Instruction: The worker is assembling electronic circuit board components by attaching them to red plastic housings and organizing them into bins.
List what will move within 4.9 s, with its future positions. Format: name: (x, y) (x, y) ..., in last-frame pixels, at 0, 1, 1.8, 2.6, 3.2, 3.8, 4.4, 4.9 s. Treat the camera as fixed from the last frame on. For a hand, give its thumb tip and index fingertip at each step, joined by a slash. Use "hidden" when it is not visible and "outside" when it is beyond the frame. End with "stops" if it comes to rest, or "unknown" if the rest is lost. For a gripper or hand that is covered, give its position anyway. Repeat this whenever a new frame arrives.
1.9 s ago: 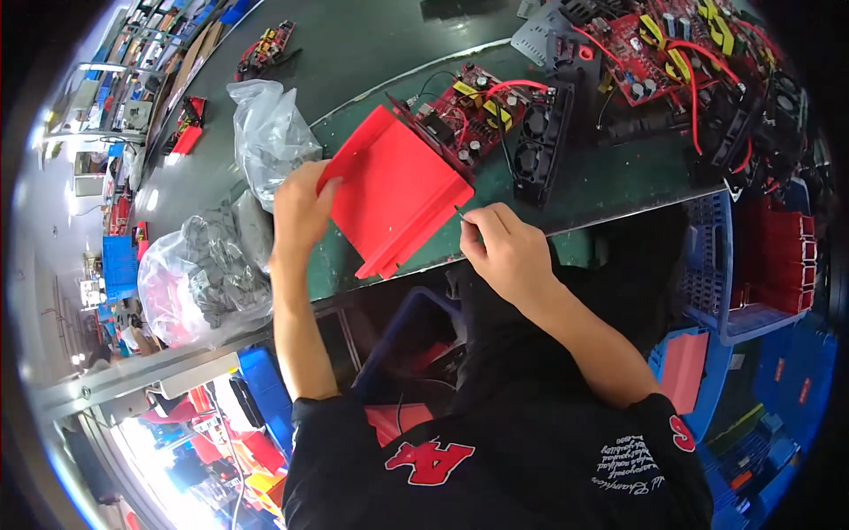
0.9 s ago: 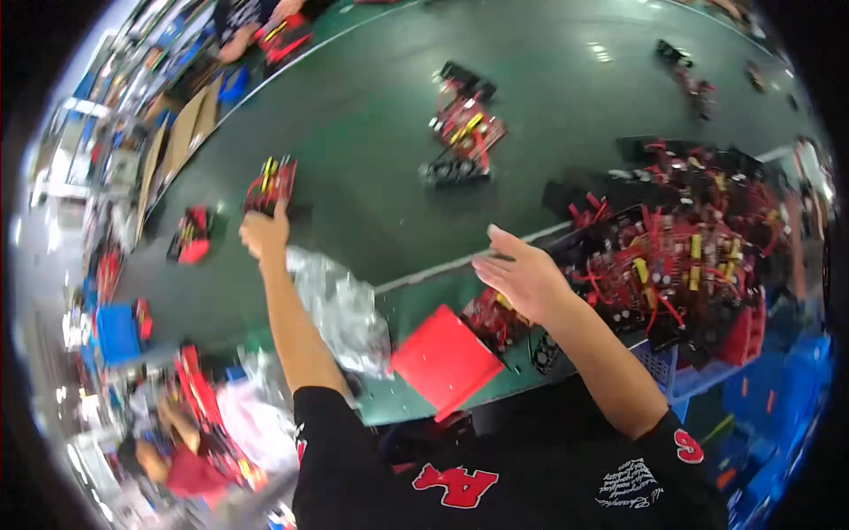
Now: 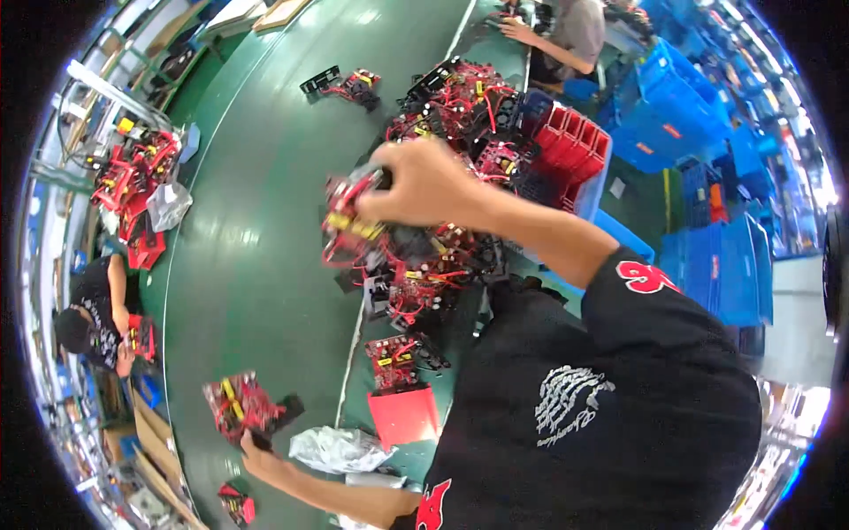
red circuit board with black end panels: (243, 404) (392, 187) (653, 174) (577, 243) stops
red circuit board with black end panels: (353, 219) (473, 145) (679, 231) (608, 264) hidden hidden (662, 226) hidden
red circuit board with black end panels: (349, 87) (349, 87) (349, 87) (349, 87) (349, 87) (313, 133) (684, 229) (602, 262)
left hand: (246, 432)/(257, 432) (374, 218)/(371, 227) (636, 169)/(631, 168) (590, 255)/(587, 251) (522, 248)/(521, 238) (328, 391)/(325, 390) (606, 257)/(602, 259) (525, 311)/(515, 316)
right hand: (372, 202)/(382, 178) (499, 141)/(510, 130) (685, 251)/(700, 250) (614, 277)/(620, 288) (471, 131)/(467, 115) (329, 110)/(343, 110) (682, 234)/(684, 229) (601, 268)/(599, 271)

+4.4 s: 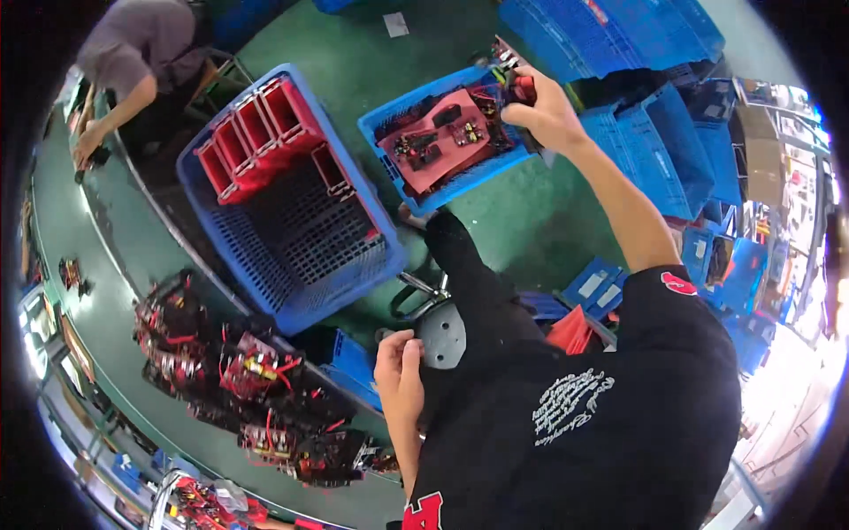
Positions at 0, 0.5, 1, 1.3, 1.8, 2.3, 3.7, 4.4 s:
red ribbed housing: (427, 479) (427, 479) (427, 479) (427, 479) (427, 479) (427, 479) (433, 484) (439, 509)
red circuit board with black end panels: (389, 469) (389, 469) (389, 469) (389, 469) (392, 473) (405, 525) (429, 427) (426, 416)
red circuit board with black end panels: (508, 77) (457, 134) hidden hidden hidden hidden hidden hidden
left hand: (413, 341)/(415, 332) (419, 359)/(418, 364) (425, 420)/(430, 423) (406, 482)/(404, 484) (404, 475)/(404, 482) (419, 514)/(408, 509) (428, 474)/(433, 478) (463, 513)/(460, 513)
right hand: (510, 110)/(507, 84) (461, 144)/(463, 145) (421, 318)/(420, 312) (422, 456)/(395, 445) (395, 465)/(389, 463) outside (437, 413)/(411, 414) (436, 408)/(407, 406)

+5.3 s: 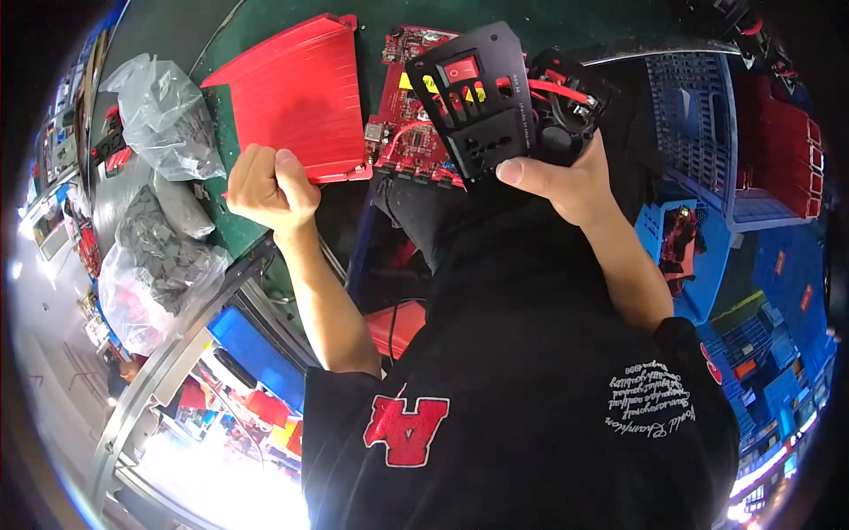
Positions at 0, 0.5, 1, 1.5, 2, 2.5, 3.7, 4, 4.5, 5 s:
red ribbed housing: (299, 103) (298, 117) (287, 130) (286, 125) (290, 122) (292, 122) (286, 130) (283, 126) (283, 122) (278, 127)
red circuit board with black end panels: (451, 106) (448, 95) (442, 83) (438, 78) (434, 76) (434, 77) (442, 102) (436, 93) (437, 87) (430, 97)
left hand: (285, 150)/(281, 177) (292, 161)/(281, 191) (295, 181)/(285, 200) (295, 178)/(286, 199) (294, 176)/(285, 199) (296, 178)/(288, 198) (290, 193)/(285, 200) (284, 186)/(282, 199) (287, 190)/(284, 198) (286, 195)/(281, 201)
right hand: (502, 170)/(504, 90) (494, 182)/(479, 94) (488, 194)/(477, 123) (491, 190)/(470, 106) (498, 181)/(470, 94) (504, 183)/(476, 92) (509, 200)/(483, 146) (505, 189)/(473, 139) (503, 185)/(471, 120) (500, 182)/(480, 136)

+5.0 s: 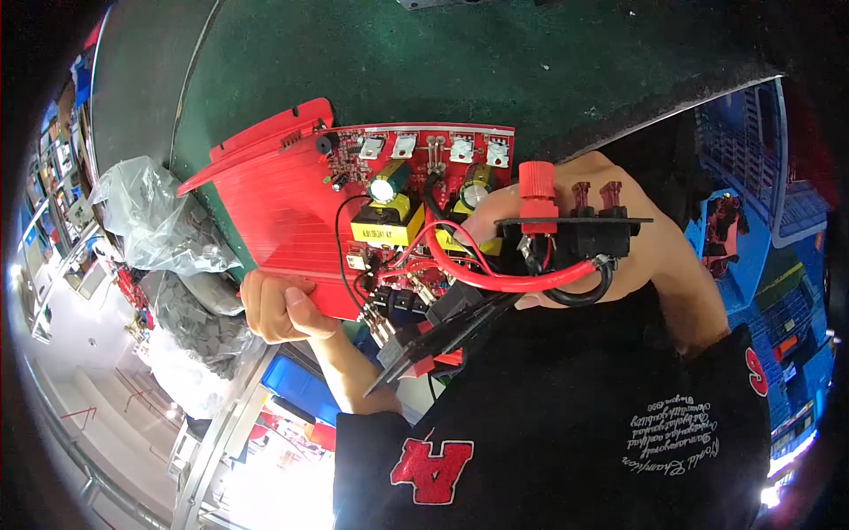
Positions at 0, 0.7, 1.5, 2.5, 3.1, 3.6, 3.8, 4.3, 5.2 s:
red ribbed housing: (279, 208) (270, 210) (253, 204) (265, 216) (249, 245) (245, 263) (287, 202) (261, 126) hidden
red circuit board with black end panels: (424, 225) (532, 125) (473, 166) (351, 235) (309, 246) (220, 261) (247, 225) (219, 125) hidden
left hand: (305, 290)/(303, 286) (302, 289)/(298, 294) (303, 273)/(294, 265) (383, 241)/(343, 254) (348, 294)/(283, 274) (267, 255)/(250, 258) (275, 242)/(328, 221) (250, 187)/(295, 156) (140, 23)/(160, 18)
right hand: (524, 287)/(499, 228) (547, 305)/(485, 237) (494, 310)/(454, 225) (435, 208)/(412, 147) (388, 218)/(373, 162) (233, 250)/(236, 203) (285, 190)/(312, 128) (412, 171)/(416, 132) (421, 140)/(407, 127)

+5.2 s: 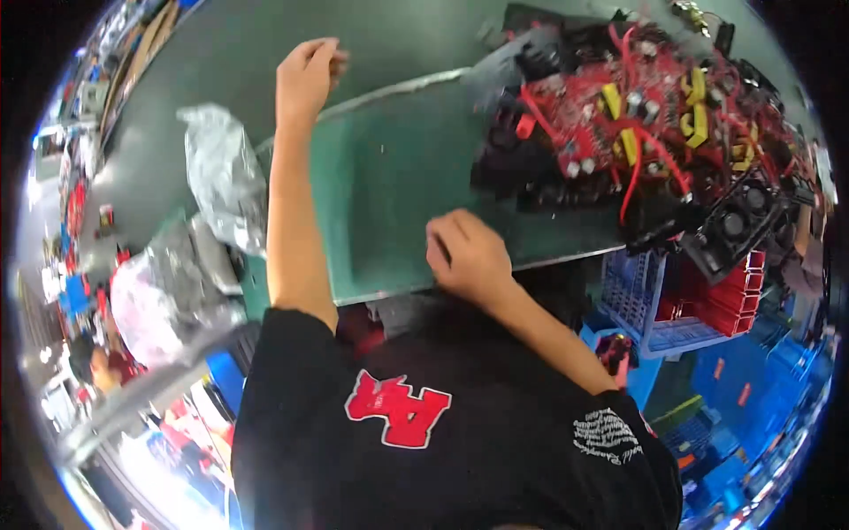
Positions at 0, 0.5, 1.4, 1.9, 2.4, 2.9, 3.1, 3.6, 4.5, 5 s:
red ribbed housing: hidden hidden hidden (685, 313) (659, 292) (702, 305) (722, 309) (655, 357) (545, 238) (526, 302)
left hand: (333, 43)/(338, 50) (378, 291)/(370, 290) (436, 287)/(428, 285) (568, 212)/(555, 207) (570, 227)/(562, 224) (575, 232)/(577, 221) (567, 264)/(569, 256) (636, 332)/(637, 314) (474, 233)/(480, 206) (481, 230)/(426, 217)
right hand: (438, 242)/(438, 233) (436, 240)/(440, 226) (400, 280)/(411, 269) (688, 314)/(694, 317) (677, 288)/(675, 288) (718, 311)/(715, 312) (730, 320)/(722, 323) (673, 411)/(678, 402) (584, 309)/(600, 287) (590, 268)/(571, 238)

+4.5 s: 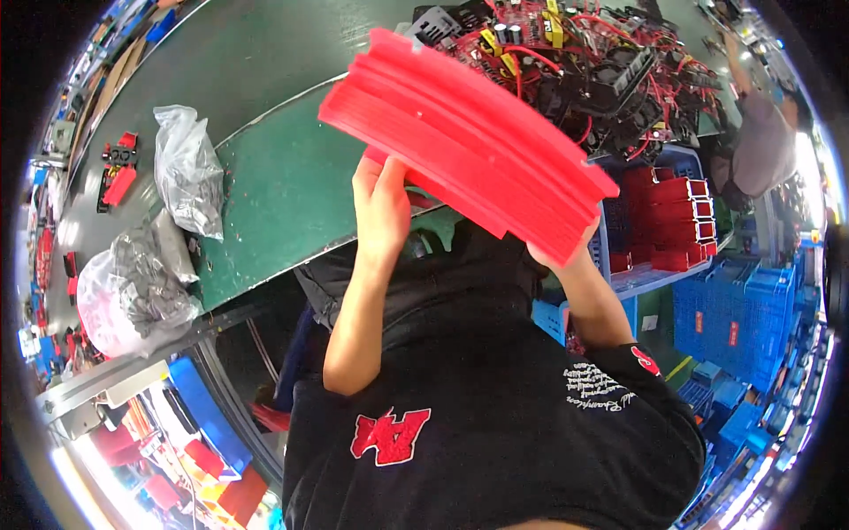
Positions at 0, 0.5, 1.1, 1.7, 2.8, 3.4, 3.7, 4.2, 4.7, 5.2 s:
red ribbed housing: (464, 143) (457, 190) (420, 208) (416, 222) (252, 372) (252, 387) (248, 389) (236, 376) (260, 226) (278, 211)
left hand: (403, 157)/(406, 138) (399, 111)/(356, 114) (343, 152)/(328, 145) (338, 179)/(328, 163) (268, 387)/(236, 362) (265, 405)/(238, 379) (258, 408)/(235, 387) (233, 405)/(205, 368) (263, 235)/(248, 206) (287, 220)/(267, 188)
right hand: (518, 197)/(525, 172) (511, 157)/(487, 141) (473, 177)/(450, 165) (455, 185)/(435, 176) (231, 256)/(231, 244) (214, 258)/(214, 253) (222, 280)/(226, 267) (220, 282)/(222, 280) (315, 132)/(305, 132) (262, 177)/(263, 169)

